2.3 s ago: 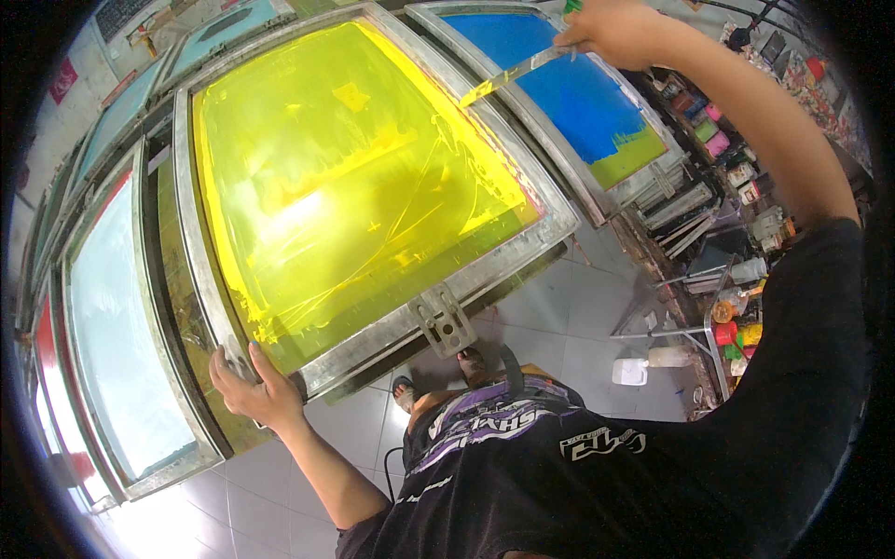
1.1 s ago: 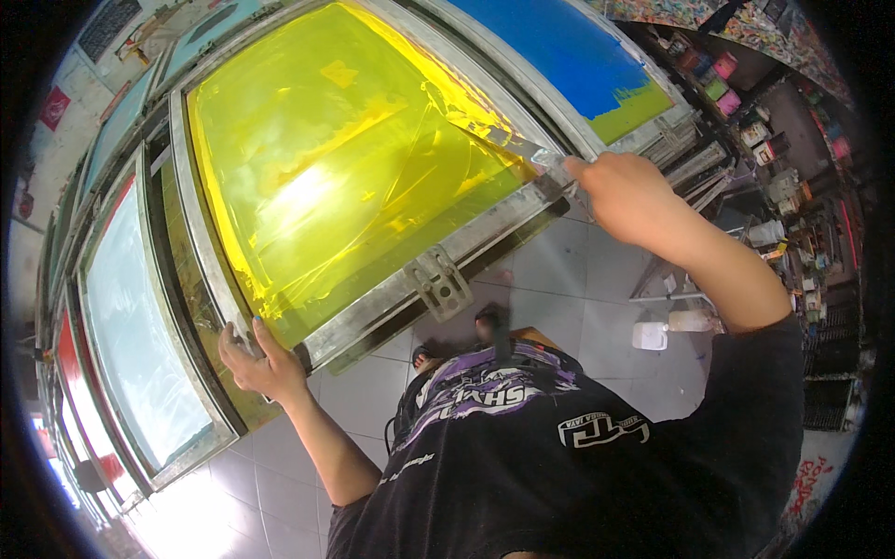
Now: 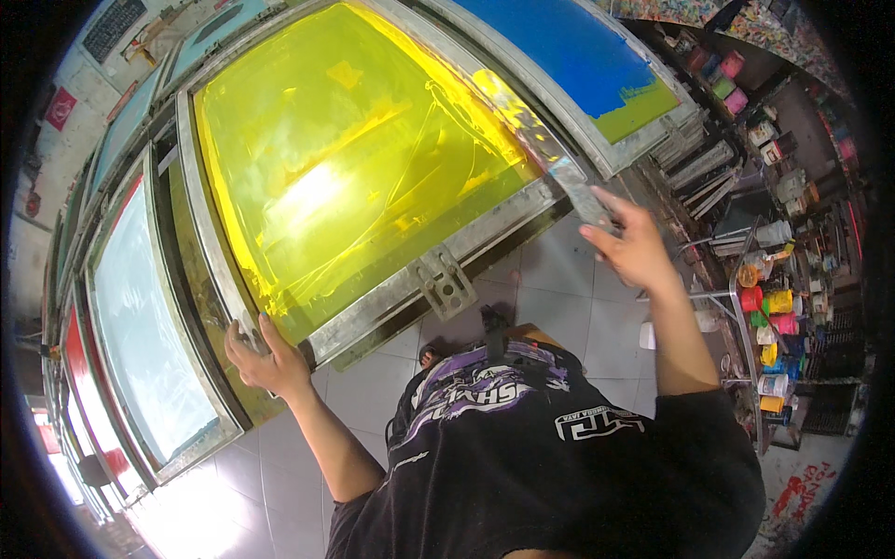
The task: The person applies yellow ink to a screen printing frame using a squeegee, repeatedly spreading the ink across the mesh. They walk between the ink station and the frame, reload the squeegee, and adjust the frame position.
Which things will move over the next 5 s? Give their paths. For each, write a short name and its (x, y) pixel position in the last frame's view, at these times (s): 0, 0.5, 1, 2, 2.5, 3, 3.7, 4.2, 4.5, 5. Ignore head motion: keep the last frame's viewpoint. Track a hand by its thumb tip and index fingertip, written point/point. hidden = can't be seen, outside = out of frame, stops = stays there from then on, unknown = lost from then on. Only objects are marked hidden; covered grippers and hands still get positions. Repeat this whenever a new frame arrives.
long metal ink spatula: (554, 158) (573, 194) (571, 190) (539, 126) (513, 99) (471, 64) (405, 22) (486, 33) (577, 171) (581, 186)
yellow screen printing frame: (350, 161) (354, 157) (353, 156) (349, 162) (346, 157) (344, 149) (336, 128) (346, 145) (354, 157) (352, 158)
left hand: (261, 317)/(235, 321) (259, 316)/(233, 322) (257, 318)/(232, 325) (259, 320)/(232, 326) (259, 321)/(234, 327) (258, 325)/(233, 331) (262, 341)/(234, 346) (252, 335)/(230, 341) (247, 330)/(227, 332) (249, 327)/(231, 329)
right hand: (587, 228)/(590, 192) (627, 251)/(623, 223) (620, 238)/(617, 212) (569, 144)/(569, 149) (544, 110)/(559, 123) (491, 71)/(514, 82) (410, 27)/(427, 33) (538, 51)/(526, 43) (650, 214)/(636, 189) (643, 228)/(635, 202)

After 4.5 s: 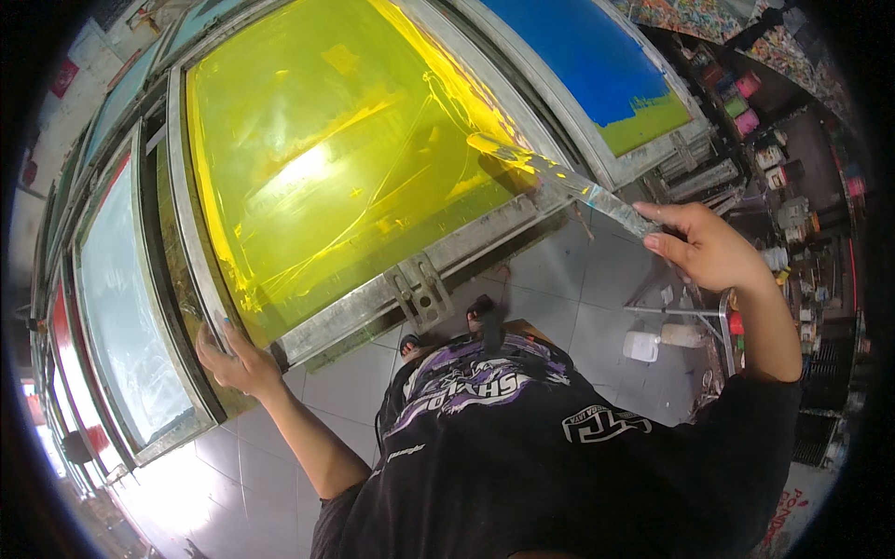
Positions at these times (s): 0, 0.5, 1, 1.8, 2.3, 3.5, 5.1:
long metal ink spatula: (576, 186) (579, 201) (534, 154) (544, 122) (718, 348) (733, 391) (740, 402)
yellow screen printing frame: (338, 151) (337, 151) (336, 151) (324, 153) (805, 371) stops
left hand: (223, 325)/(204, 325) (225, 322)/(207, 322) (225, 324)/(206, 326) (223, 339)/(200, 331) (517, 376)/(499, 344) (729, 393)/(729, 386) (713, 389)/(709, 383)
right hand: (650, 243)/(637, 211) (640, 255)/(635, 224) (591, 192)/(587, 169) (574, 204)/(581, 169) (684, 410)/(704, 388) (719, 404)/(725, 404) (730, 423)/(731, 421)

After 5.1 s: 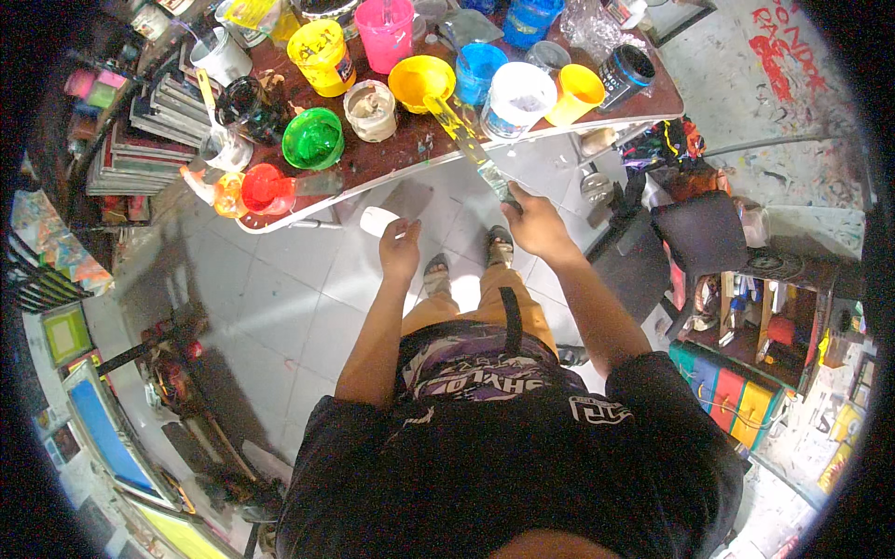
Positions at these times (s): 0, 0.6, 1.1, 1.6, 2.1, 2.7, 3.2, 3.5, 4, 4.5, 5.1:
long metal ink spatula: (475, 154) (489, 136) (462, 138) (477, 157) (497, 167) (261, 250) (259, 498) (228, 493) (176, 504) (164, 506) (188, 524)
yellow screen printing frame: (179, 531) (179, 531) (179, 531) (179, 531) (179, 531) (179, 531) (179, 531) (179, 531) (179, 531) (212, 553) (216, 544)
left hand: (415, 224)/(406, 221) (412, 218)/(404, 217) (405, 225)/(395, 223) (411, 222)/(401, 221) (398, 219)/(387, 220) (343, 421)/(345, 420) (391, 536)/(393, 531) (354, 544)/(356, 540) outside outside outside
right hand: (505, 207)/(512, 184) (519, 192)/(520, 173) (492, 199)/(485, 170) (510, 225)/(502, 196) (544, 232)/(538, 201) (381, 258)/(340, 232) (290, 471)/(268, 469) (251, 475)/(235, 470) (192, 495)/(183, 489) (173, 510)/(161, 498) (184, 538)/(175, 529)

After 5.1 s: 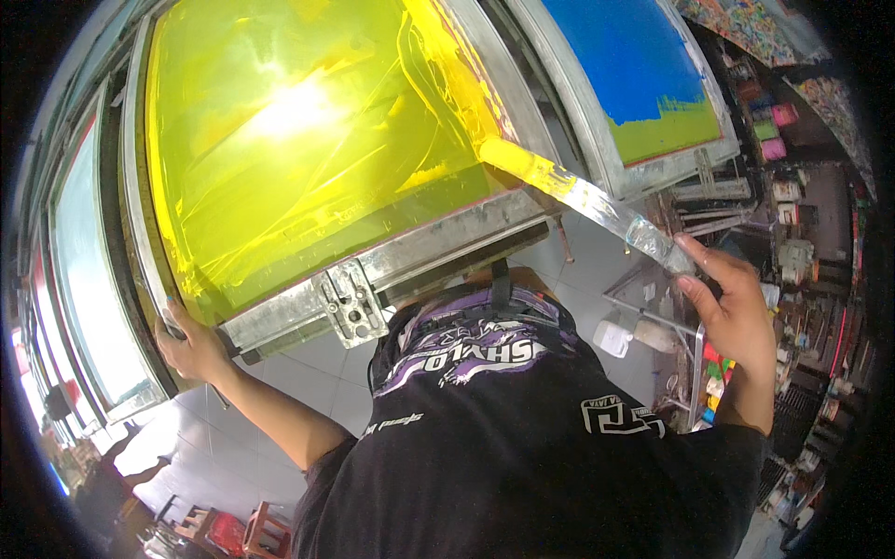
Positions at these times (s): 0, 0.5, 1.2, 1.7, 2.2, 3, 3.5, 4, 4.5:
long metal ink spatula: (598, 207) (580, 218) (516, 168) (473, 112) (481, 32) (585, 241) (565, 225) (595, 201) (612, 251)
yellow screen printing frame: (310, 126) (315, 124) (313, 115) (312, 109) (316, 107) (316, 117) (317, 117) (315, 118) (310, 119)
right hand: (687, 283)/(684, 239) (651, 297)/(653, 255) (583, 249)/(585, 208) (525, 175)/(544, 168) (529, 77)/(541, 60) (643, 331)/(650, 289) (615, 314)/(623, 273) (652, 292)/(658, 244) (686, 334)/(685, 282)

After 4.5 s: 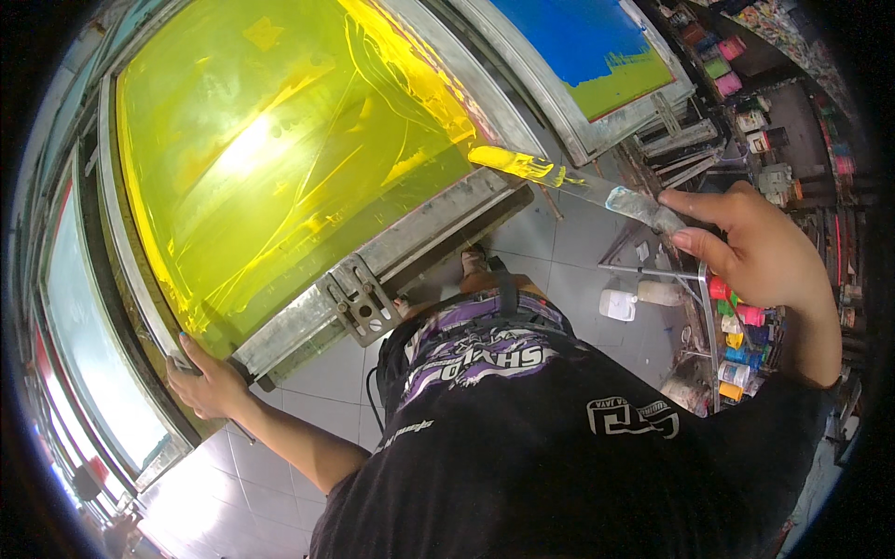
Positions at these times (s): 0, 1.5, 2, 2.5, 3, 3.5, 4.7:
long metal ink spatula: (594, 189) (575, 120) (567, 118) (507, 128) (539, 137) (526, 137) (433, 38)
right hand: (685, 246)/(670, 201) (687, 178)/(666, 126) (667, 130)/(636, 95) (608, 116)/(571, 89) (644, 149)/(612, 117) (616, 187)/(598, 148) (482, 71)/(481, 49)

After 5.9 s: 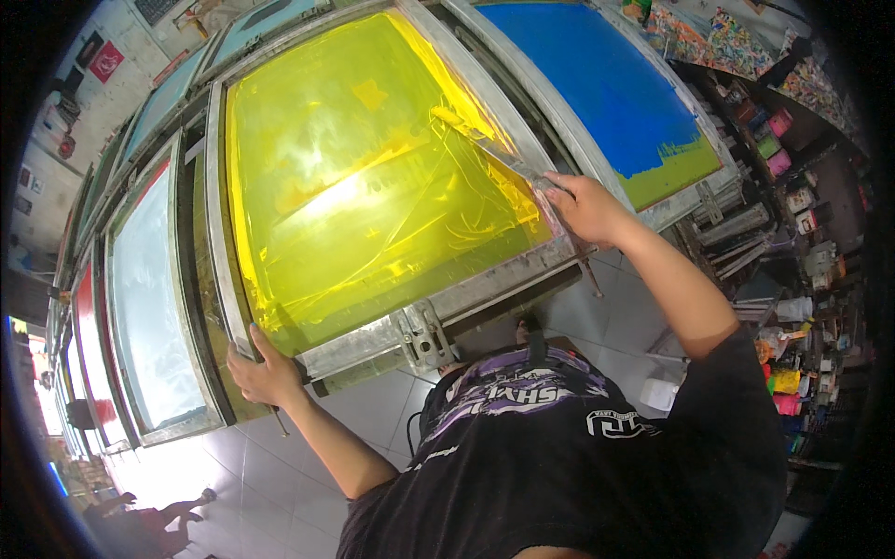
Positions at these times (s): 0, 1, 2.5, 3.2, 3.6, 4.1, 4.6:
long metal ink spatula: (503, 157) (492, 112) (758, 465) (762, 434) (759, 436) (774, 443) (792, 426)
yellow screen printing frame: (372, 179) (322, 192) hidden (801, 435) stops
left hand: (253, 328)/(231, 345) (254, 339)/(230, 348) (770, 383)/(771, 369) (760, 408)/(756, 395) (747, 428)/(742, 416) (746, 433)/(742, 425) (742, 435)/(738, 422)
right hand: (549, 193)/(545, 177) (545, 173)/(550, 142) (752, 477)/(747, 474) (760, 439)/(760, 434) (758, 440)/(754, 437) (768, 451)/(767, 444) (802, 417)/(799, 419)

